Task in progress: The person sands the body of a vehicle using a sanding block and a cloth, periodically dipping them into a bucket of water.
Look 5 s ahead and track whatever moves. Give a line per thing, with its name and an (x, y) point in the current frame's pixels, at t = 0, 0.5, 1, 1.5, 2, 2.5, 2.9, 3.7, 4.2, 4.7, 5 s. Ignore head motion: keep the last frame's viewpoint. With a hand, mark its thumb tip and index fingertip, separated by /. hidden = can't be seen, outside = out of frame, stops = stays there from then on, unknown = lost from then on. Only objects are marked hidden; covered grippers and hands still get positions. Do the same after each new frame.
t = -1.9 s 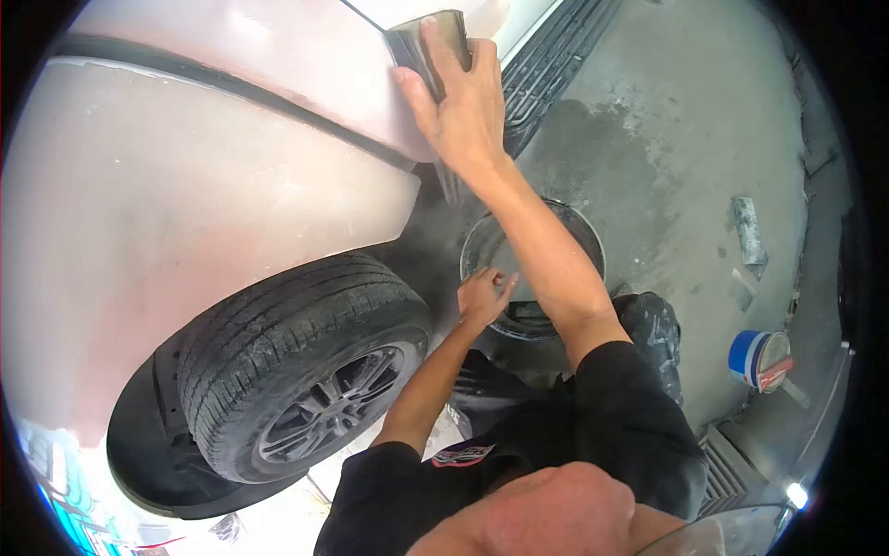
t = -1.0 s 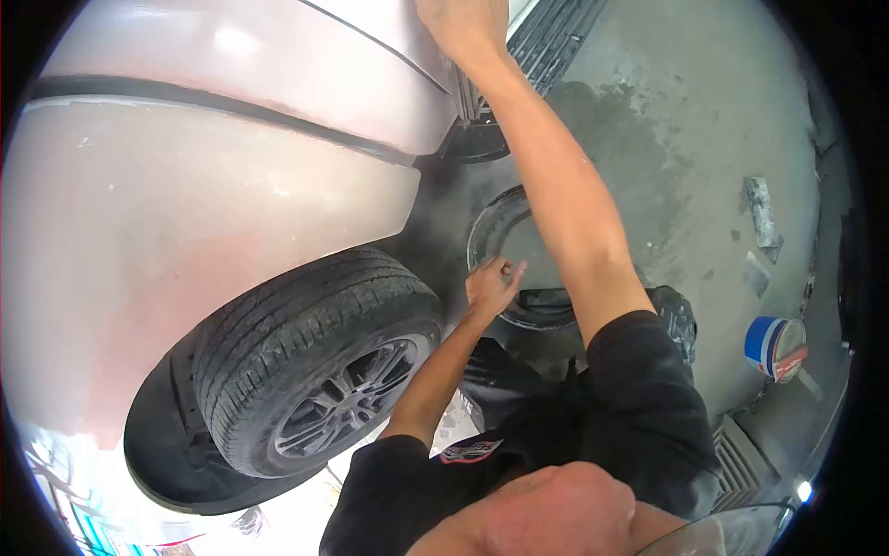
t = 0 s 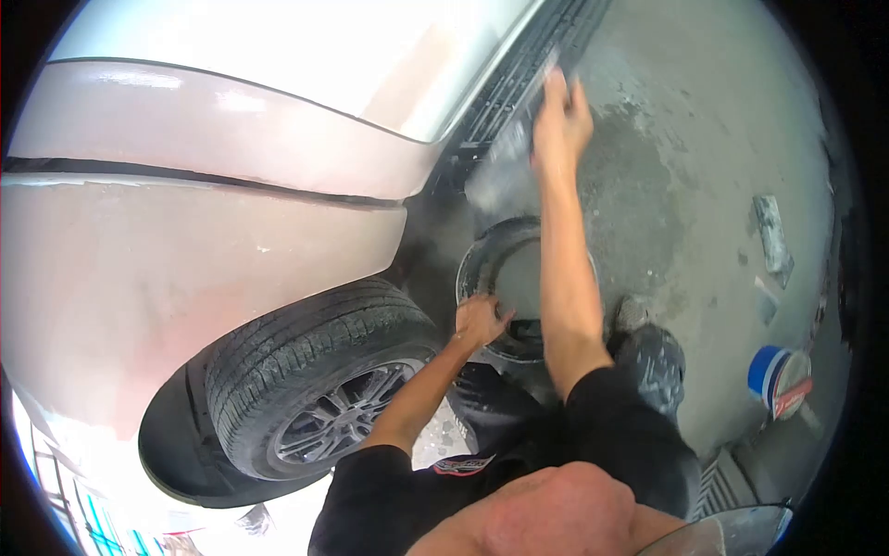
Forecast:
long sanding block wrapped in gray sandpaper: (517, 146) (558, 185) (561, 171) (557, 183) (546, 189) (547, 190) (538, 200) (531, 219) (530, 290) (542, 312) (504, 269)
left hand: (512, 310)/(498, 304) (558, 301)/(553, 307) (375, 79)/(373, 19) (478, 21)/outside (385, 158)/(375, 82) (471, 23)/outside (401, 129)/(393, 54) (413, 84)/(389, 9) (465, 285)/(455, 263) (493, 286)/(490, 284) (489, 283)/(487, 283)
right hand: (551, 72)/(562, 70) (588, 133)/(582, 126) (595, 120)/(582, 115) (582, 131)/(571, 131) (571, 132)/(561, 131) (568, 135)/(565, 133) (556, 143)/(553, 139) (519, 163)/(514, 163) (501, 264)/(511, 257) (525, 300)/(533, 291) (480, 223)/(499, 203)

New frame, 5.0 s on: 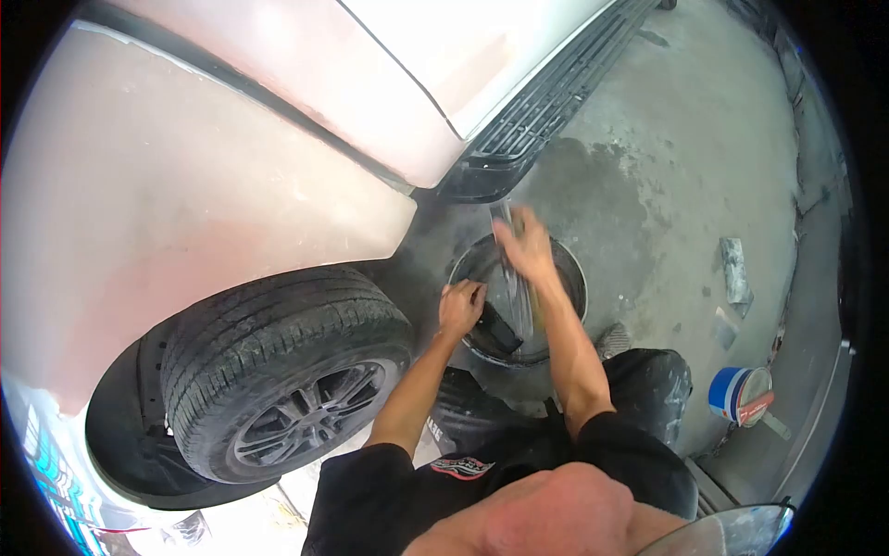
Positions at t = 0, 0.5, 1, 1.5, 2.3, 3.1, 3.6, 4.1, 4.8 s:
long sanding block wrapped in gray sandpaper: (511, 271) (464, 82) (462, 94) (475, 79) (482, 95) (480, 92) (449, 108) (504, 91) (504, 90)
right hand: (497, 224)/(512, 210) (425, 71)/(452, 32) (422, 77)/(441, 41) (436, 65)/(455, 30) (446, 48)/(468, 22) (434, 60)/(454, 28) (406, 104)/(417, 61) (473, 23)/(492, 8) (487, 25)/(502, 14)

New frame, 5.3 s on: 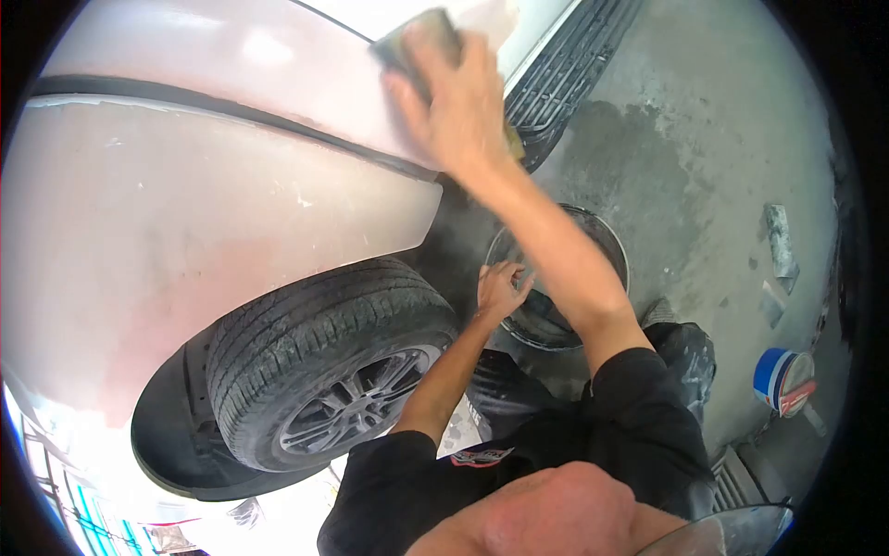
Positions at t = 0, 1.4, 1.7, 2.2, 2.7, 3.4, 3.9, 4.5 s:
long sanding block wrapped in gray sandpaper: (442, 81) (550, 74) (587, 192) (599, 179) (590, 183) (574, 189) (588, 184) (581, 192)
left hand: (530, 279)/(520, 273) (533, 282)/(522, 274) (562, 287)/(552, 285) (514, 158)/(506, 181) (532, 0)/outside (448, 126)/(455, 41) unknown
right hand: (394, 84)/(410, 40) (565, 6)/(584, 0) (617, 138)/(610, 138) (633, 128)/(624, 129) (620, 131)/(611, 134) (601, 137)/(595, 141) (615, 135)/(610, 140) (607, 141)/(602, 146)

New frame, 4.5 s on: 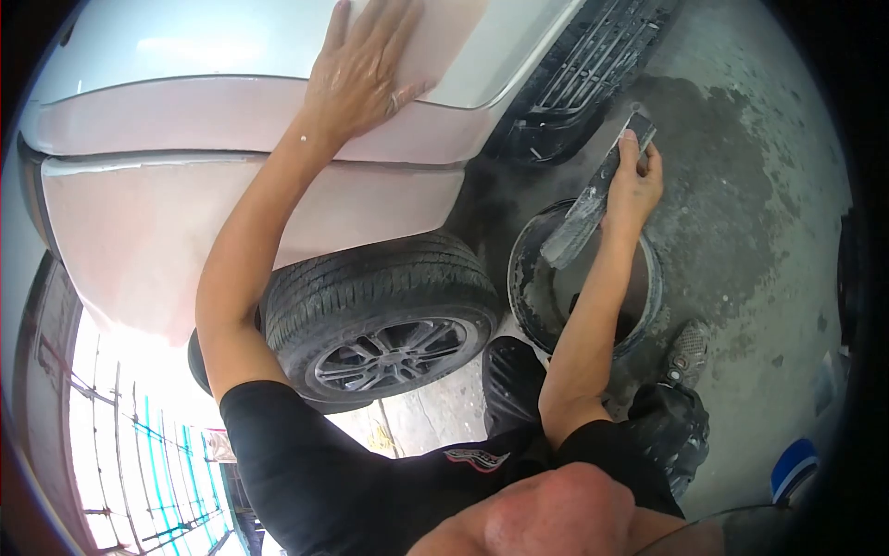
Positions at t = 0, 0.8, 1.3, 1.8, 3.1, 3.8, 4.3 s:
long sanding block wrapped in gray sandpaper: (596, 192) (585, 201) (582, 204) (576, 225) hidden (609, 289) (539, 232)
right hand: (628, 132)/(633, 136) (614, 143)/(622, 144) (610, 144)/(620, 147) (582, 156)/(601, 161) (589, 292)/(597, 277) (583, 254)/(596, 255) (522, 180)/(559, 160)

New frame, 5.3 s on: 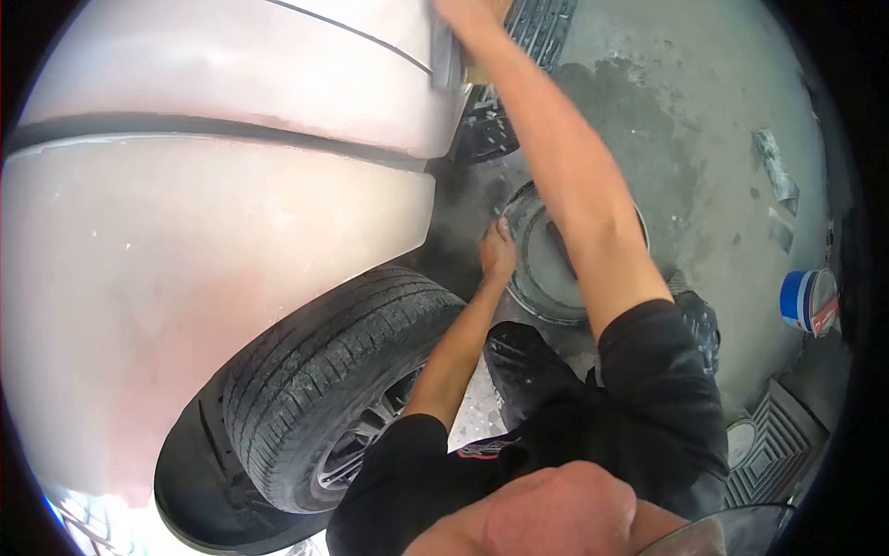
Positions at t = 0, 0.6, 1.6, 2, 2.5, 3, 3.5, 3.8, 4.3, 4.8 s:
long sanding block wrapped in gray sandpaper: (456, 39) (429, 89) (469, 12) (463, 13) (420, 88) (432, 84) (464, 73) (443, 83) (454, 59) (415, 110)
right hand: outside (389, 62)/(424, 4) outside outside (386, 58)/(418, 9) (397, 72)/(417, 20) outside outside outside (393, 7)/outside

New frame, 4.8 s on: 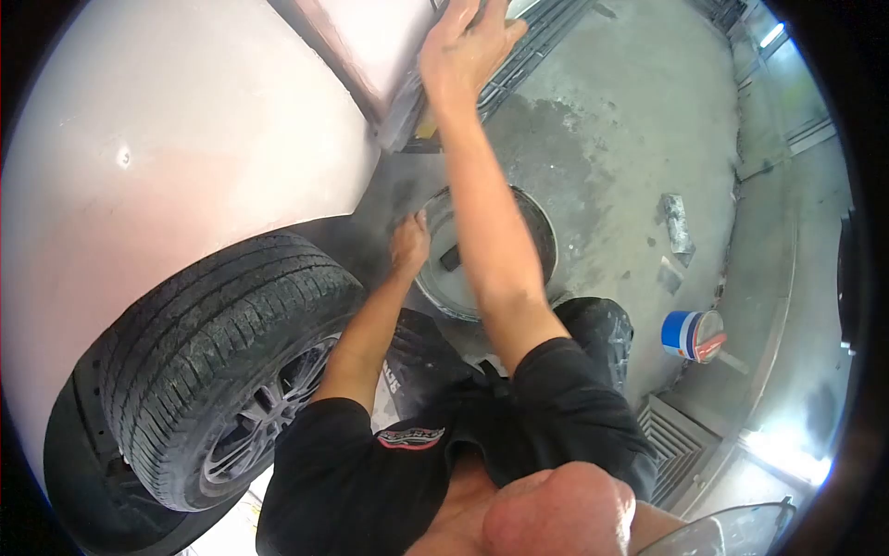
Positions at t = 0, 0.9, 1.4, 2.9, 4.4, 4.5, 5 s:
long sanding block wrapped in gray sandpaper: (424, 81) (477, 63) (471, 51) (475, 49) (446, 52) (426, 71) (430, 78)
right hand: outside (497, 2)/outside outside outside outside outside (423, 43)/(463, 11)

